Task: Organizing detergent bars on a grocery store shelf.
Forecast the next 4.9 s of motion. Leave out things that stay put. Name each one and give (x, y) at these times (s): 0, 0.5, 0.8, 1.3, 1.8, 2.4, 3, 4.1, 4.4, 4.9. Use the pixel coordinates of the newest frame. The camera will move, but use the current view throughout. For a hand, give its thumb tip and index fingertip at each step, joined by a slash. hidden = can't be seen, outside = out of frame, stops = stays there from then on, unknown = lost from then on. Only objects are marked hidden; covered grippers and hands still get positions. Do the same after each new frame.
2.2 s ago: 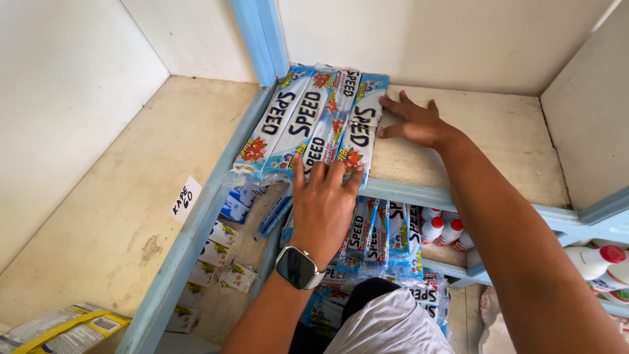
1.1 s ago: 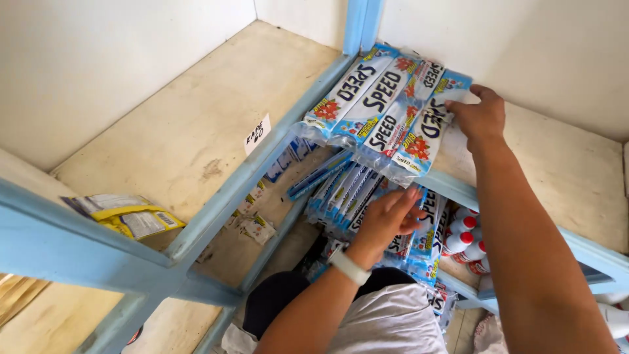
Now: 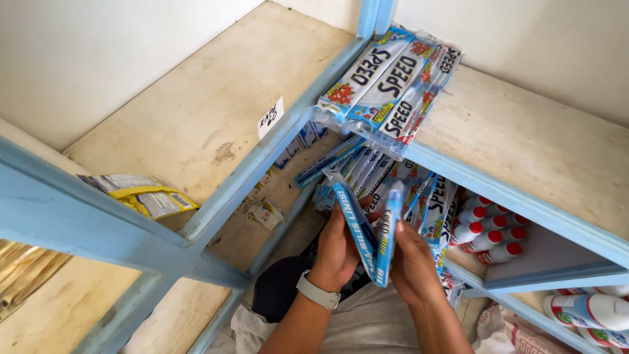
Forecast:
broken blue Speed detergent bar: (371, 236) (335, 203) hidden hidden hidden (236, 215) stops
blue Speed detergent bar: (329, 162) (329, 162) (329, 162) (329, 162) (329, 162) (327, 148) (326, 158) (371, 237) (385, 270) (417, 222)
left hand: (339, 204)/(358, 193) (340, 206)/(338, 189) (276, 164)/(267, 159) (233, 189)/(230, 187) (238, 177)/(231, 178) (332, 169)/(329, 156) (319, 182)/(309, 164) (344, 287)/(341, 262) (348, 289)/(351, 271) (366, 303)/(355, 277)
right hand: (402, 222)/(383, 218) (358, 205)/(354, 195) (355, 207)/(354, 197) (350, 207)/(345, 198) (347, 201)/(342, 192) (361, 194)/(358, 188) (369, 198)/(362, 195) (369, 209)/(357, 205) (386, 268)/(358, 248) (424, 191)/(398, 174)

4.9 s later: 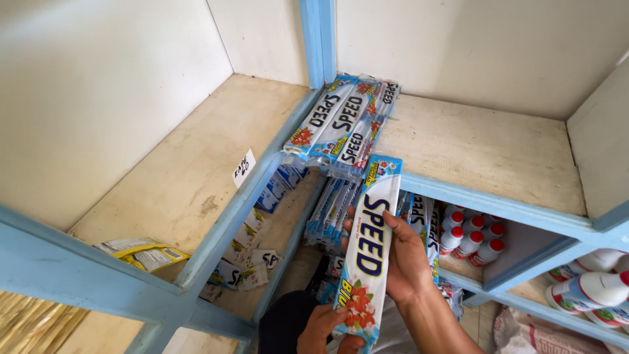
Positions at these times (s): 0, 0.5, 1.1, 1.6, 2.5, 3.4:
blue Speed detergent bar: (371, 246) (371, 225) (382, 143) (378, 124) (377, 126) (384, 125)
left hand: (363, 337)/(347, 312) (348, 304)/(352, 291) (368, 198)/(358, 185) (381, 208)/(372, 180) (333, 218)/(326, 209) (331, 227)/(315, 223)
right hand: (385, 214)/(359, 203) (373, 283)/(374, 262) (369, 208)/(368, 162) (376, 179)/(364, 143) (351, 172)/(358, 141) (353, 169)/(359, 142)

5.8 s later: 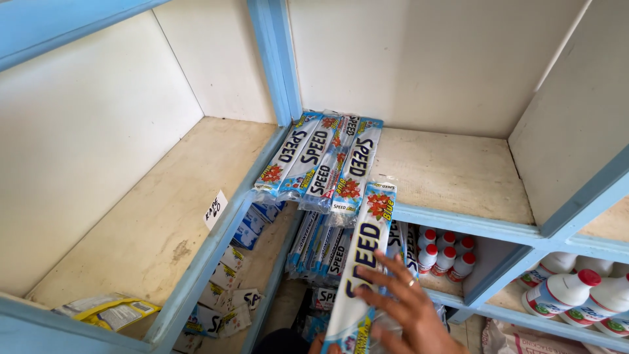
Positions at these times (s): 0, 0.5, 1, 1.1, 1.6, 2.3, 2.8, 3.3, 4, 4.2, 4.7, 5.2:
blue Speed detergent bar: (362, 270) (367, 243) (372, 218) (373, 212) (382, 179) (384, 165) (381, 171) stops
blue Speed detergent bar: hidden hidden hidden hidden hidden hidden hidden (301, 241) (312, 241) (322, 245) (333, 254) (337, 323)
right hand: (377, 314)/(361, 286) (365, 324)/(354, 274) (368, 283)/(354, 242) (369, 271)/(355, 234) (381, 231)/(364, 213) (387, 221)/(365, 203) (333, 271)/(326, 262) (340, 250)/(336, 246) (343, 250)/(338, 246) (344, 250)/(340, 247) (340, 253)/(329, 254) (337, 336)/(326, 309)

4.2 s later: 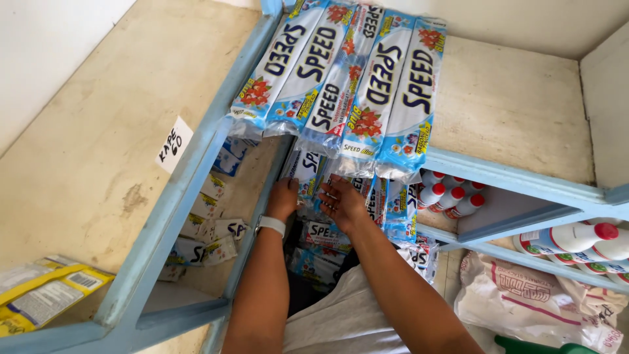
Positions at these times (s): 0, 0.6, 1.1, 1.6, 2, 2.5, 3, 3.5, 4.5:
blue Speed detergent bar: (309, 172) (322, 188) (334, 289) (409, 279) (430, 257) (459, 202) (461, 133) (460, 118) (443, 93)
left hand: (296, 179)/(297, 184) (308, 214)/(313, 212) unknown
right hand: (335, 181)/(330, 177) (329, 183)/(316, 184) (331, 292)/(318, 259) (409, 279)/(404, 231) (467, 291)/(504, 227) (426, 281)/(425, 254) (442, 203)/(440, 169) (456, 200)/(457, 153) (463, 137)/(486, 91)

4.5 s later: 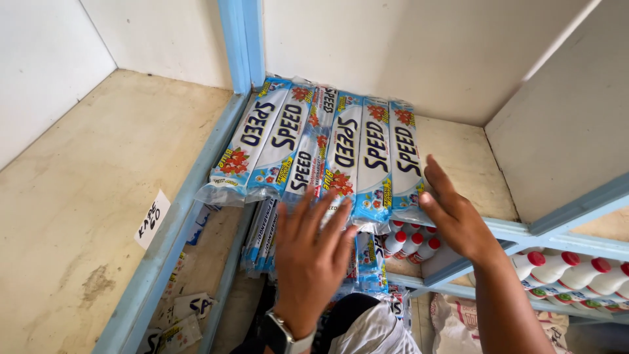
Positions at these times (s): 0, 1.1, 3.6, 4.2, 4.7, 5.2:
blue Speed detergent bar: (406, 159) (420, 155) (413, 157) stops
blue Speed detergent bar: hidden hidden (403, 299) (400, 266) (403, 208) (400, 178)
left hand: (357, 232)/(352, 204) (273, 228)/(271, 221) unknown
right hand: (426, 193)/(435, 155) (404, 193)/(420, 162) (471, 276)/(433, 261) (489, 275)/(428, 250) (472, 229)/(438, 223) (463, 198)/(426, 189)

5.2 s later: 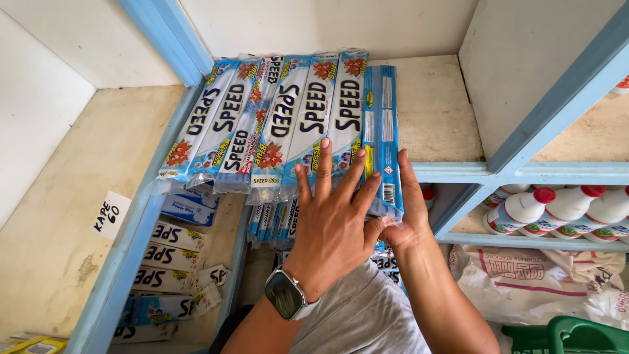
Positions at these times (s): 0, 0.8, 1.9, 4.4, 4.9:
blue Speed detergent bar: (381, 138) (385, 123) (377, 122) stops
white and blue Speed detergent bar: hidden hidden (331, 221) (432, 240) (428, 252)
left hand: (387, 220)/(376, 173) (384, 194)/(376, 153) (344, 236)/(334, 219) unknown
right hand: (405, 152)/(366, 149) (368, 210)/(324, 210) (360, 219)/(361, 206) outside outside

